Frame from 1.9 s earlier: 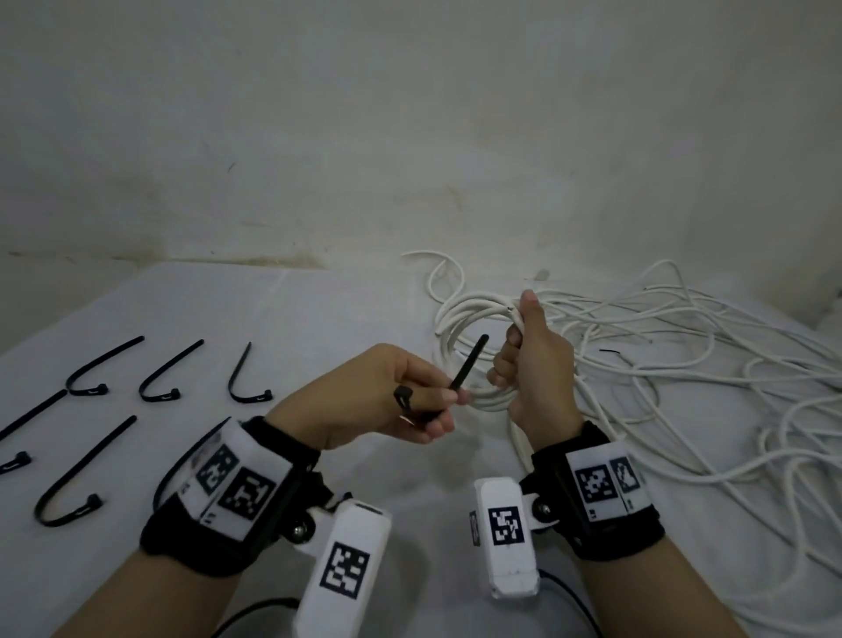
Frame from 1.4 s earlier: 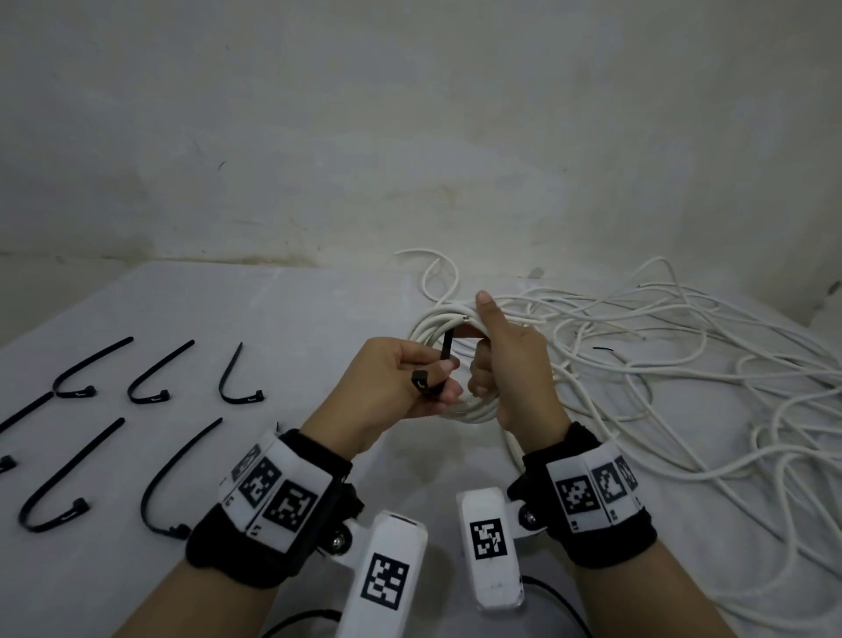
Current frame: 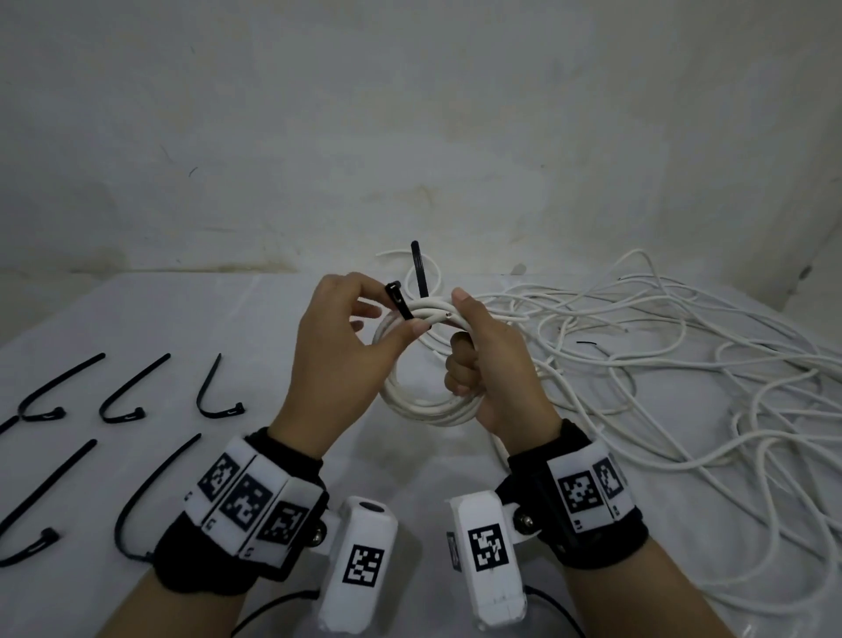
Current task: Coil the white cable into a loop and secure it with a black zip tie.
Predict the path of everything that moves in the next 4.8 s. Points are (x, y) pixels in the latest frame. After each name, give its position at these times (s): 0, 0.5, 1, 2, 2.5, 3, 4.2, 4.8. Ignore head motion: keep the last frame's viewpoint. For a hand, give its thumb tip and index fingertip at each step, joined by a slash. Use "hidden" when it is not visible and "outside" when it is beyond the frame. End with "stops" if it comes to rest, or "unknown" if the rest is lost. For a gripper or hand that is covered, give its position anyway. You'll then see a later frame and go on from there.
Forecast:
white cable: (430, 362) (422, 371) (407, 377) (416, 406) (416, 406) (420, 417) (421, 413) (421, 397)
black zip tie: (416, 300) (411, 304) (394, 315) (399, 350) (398, 350) (408, 352) (411, 325) (403, 313)
left hand: (429, 320)/(400, 295) (401, 303)/(408, 319) (381, 318)/(372, 335) (392, 324)/(394, 324) (389, 334)/(393, 332) (407, 339)/(391, 351) (402, 330)/(403, 334) (385, 316)/(404, 328)
right hand: (454, 293)/(458, 329) (446, 303)/(425, 324) (431, 311)/(413, 337) (416, 355)/(410, 336) (413, 348)/(406, 330) (418, 349)/(424, 335) (381, 291)/(403, 292) (381, 266)/(399, 271)

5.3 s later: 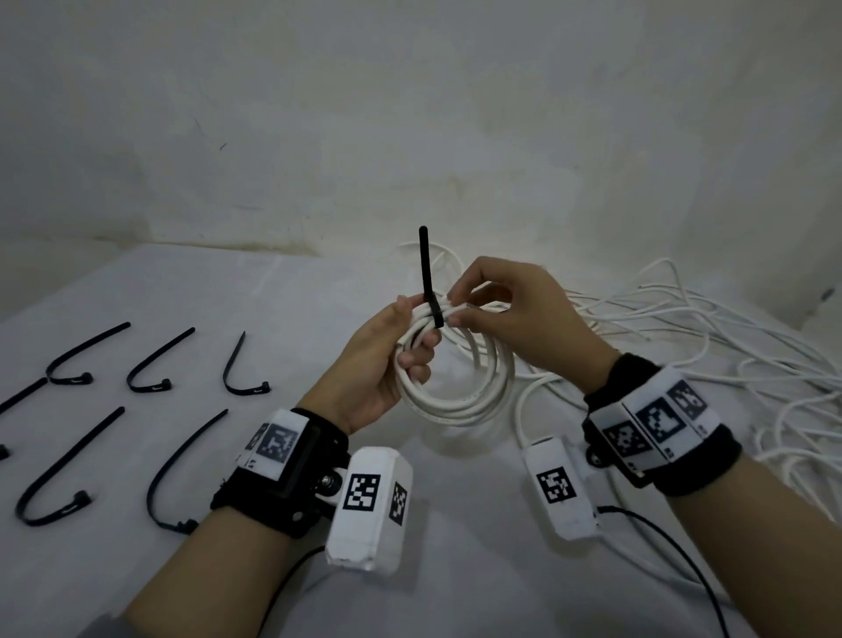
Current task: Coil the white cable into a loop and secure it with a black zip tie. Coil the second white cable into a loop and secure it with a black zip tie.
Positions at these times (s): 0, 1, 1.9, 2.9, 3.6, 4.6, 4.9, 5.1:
white cable: (455, 364) (448, 355) (321, 249) (161, 269) (171, 265) (157, 261) stops
black zip tie: (430, 287) (434, 276) (331, 180) (174, 247) (184, 243) stops
white cable: hidden hidden hidden hidden hidden (447, 320) (454, 323) (448, 302)
left hand: (408, 294)/(448, 297) (407, 299)/(436, 331) (273, 222)/(296, 209) (142, 219)/(145, 249) (169, 284)/(148, 268) (364, 261)/(374, 270) (420, 298)/(430, 298) (432, 306)/(446, 293)
right hand: (446, 316)/(456, 305) (453, 293)/(466, 297) (410, 240)/(377, 255) (357, 339)/(344, 316) (349, 339)/(338, 314) (453, 339)/(454, 335) (452, 347)/(455, 345) (454, 307)/(458, 304)

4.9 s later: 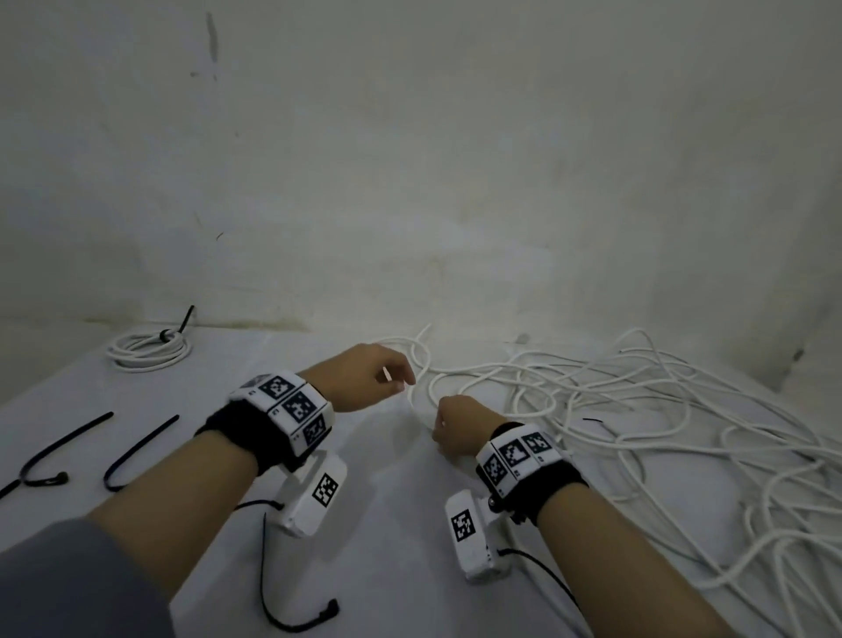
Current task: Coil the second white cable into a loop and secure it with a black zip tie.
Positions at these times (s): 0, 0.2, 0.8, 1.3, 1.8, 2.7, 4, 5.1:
white cable: (439, 400) (431, 384) (492, 301) (474, 282) (433, 317) (433, 397) (395, 378) (429, 433)
left hand: (404, 381)/(414, 379) (416, 388)/(430, 373) (412, 366)/(413, 387) (386, 335)/(393, 357) (367, 294)/(377, 307) (390, 360)/(400, 389) (348, 360)/(353, 372) (406, 377)/(432, 385)
right hand: (438, 425)/(441, 423) (437, 389)/(441, 386) (568, 287)/(567, 296) (561, 287)/(533, 313) (523, 396)/(493, 394) (429, 352)/(446, 371) (517, 372)/(507, 365) (411, 400)/(410, 397)

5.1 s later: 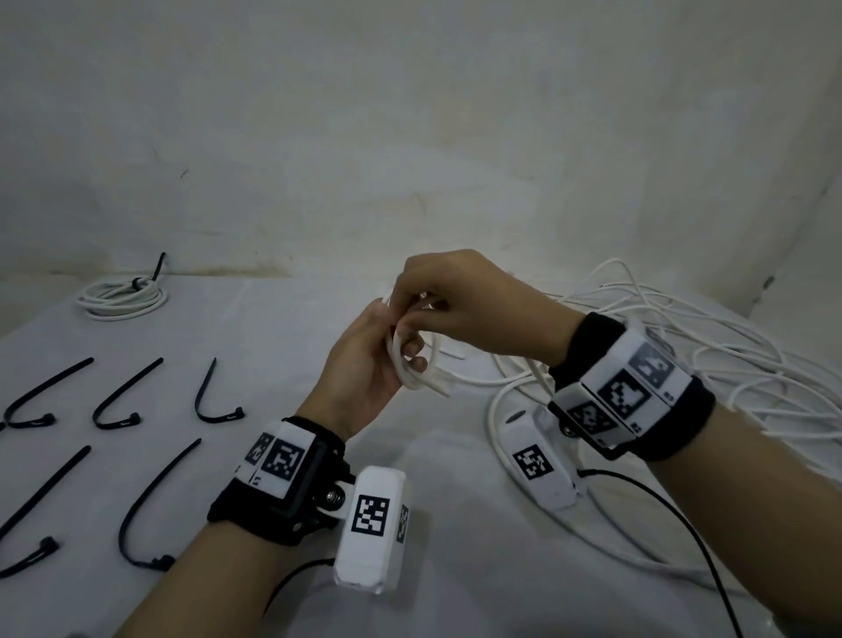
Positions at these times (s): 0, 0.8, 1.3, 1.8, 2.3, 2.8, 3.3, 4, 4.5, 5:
white cable: (416, 353) (419, 344) (392, 343) (336, 308) (357, 322) (428, 349) (416, 346) (402, 337) (397, 334) (396, 321)
left hand: (391, 302)/(417, 307) (383, 291)/(391, 317) (357, 293)/(356, 320) (288, 280)/(291, 300) (307, 283)/(325, 304) (388, 292)/(419, 320) (410, 297)/(405, 323) (380, 289)/(397, 289) (366, 279)/(386, 279) (374, 266)/(380, 260)
right hand: (397, 321)/(396, 318) (410, 263)/(430, 305) (390, 278)/(393, 318) (527, 335)/(513, 332) (497, 381)/(470, 411) (418, 293)/(405, 272) (425, 322)/(405, 293) (417, 301)/(390, 272) (406, 280)/(391, 298) (424, 245)/(441, 301)

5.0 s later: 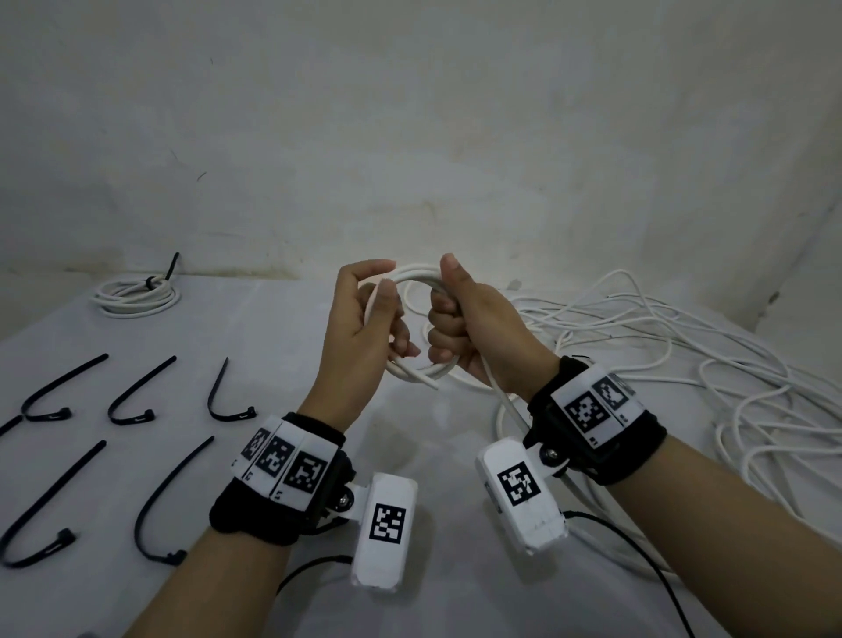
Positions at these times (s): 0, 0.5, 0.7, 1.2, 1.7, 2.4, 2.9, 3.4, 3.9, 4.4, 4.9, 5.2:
white cable: (412, 325) (404, 318) (391, 313) (417, 277) (479, 253) (485, 304) (462, 339) (442, 354) (432, 359) (429, 368) (432, 359) (432, 350)
left hand: (394, 271)/(398, 265) (506, 417)/(502, 419) (497, 404)/(505, 405) (483, 362)/(480, 354) (467, 345)/(471, 372) (434, 339)/(445, 334) (407, 320)/(438, 326) (397, 306)/(432, 311) (397, 298)/(426, 304) (425, 315)/(432, 318) (420, 303)/(434, 302) (417, 296)/(431, 287)
right hand: (441, 252)/(456, 306) (448, 248)/(454, 305) (439, 245)/(445, 302) (467, 219)/(478, 279) (546, 204)/(537, 268) (545, 264)/(530, 319) (508, 298)/(502, 347) (488, 305)/(485, 356) (455, 320)/(447, 318) (449, 327)/(440, 321) (447, 333)/(472, 320) (457, 326)/(476, 338)

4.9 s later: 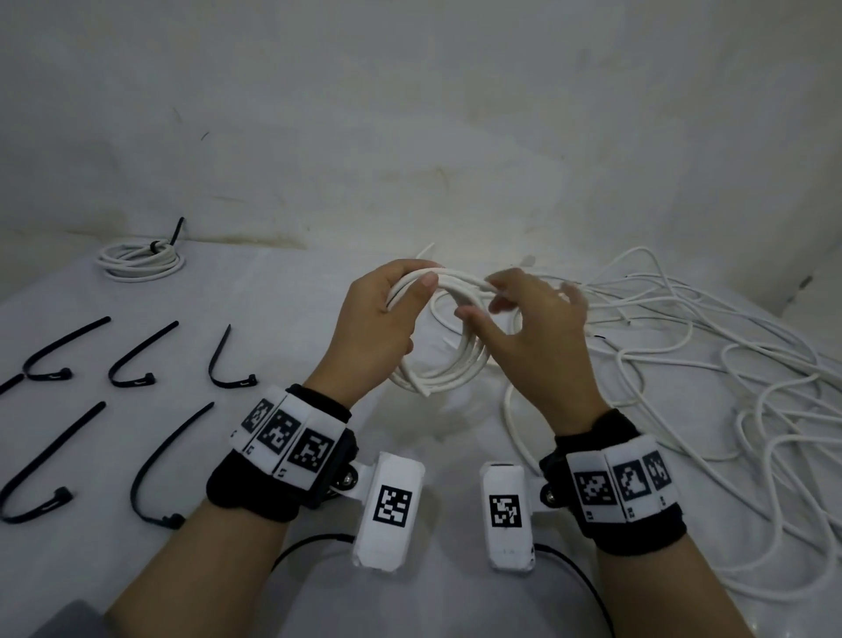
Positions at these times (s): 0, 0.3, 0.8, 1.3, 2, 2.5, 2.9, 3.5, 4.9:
white cable: (439, 330) (440, 321) (428, 313) (427, 297) (412, 287) (400, 286) (415, 295) (434, 302) (438, 321)
left hand: (428, 270)/(443, 270) (425, 262)/(440, 254) (402, 253)/(403, 291) (385, 239)/(390, 280) (365, 238)/(369, 278) (349, 236)/(365, 273) (370, 245)/(377, 285) (391, 250)/(407, 295) (412, 262)/(430, 250)
right hand: (457, 303)/(483, 291) (467, 297)/(487, 310) (468, 307)/(475, 303) (508, 264)/(479, 243) (490, 268)/(470, 240) (463, 257)/(441, 283) (471, 284)/(437, 281) (499, 247)/(459, 292) (480, 260)/(453, 255)

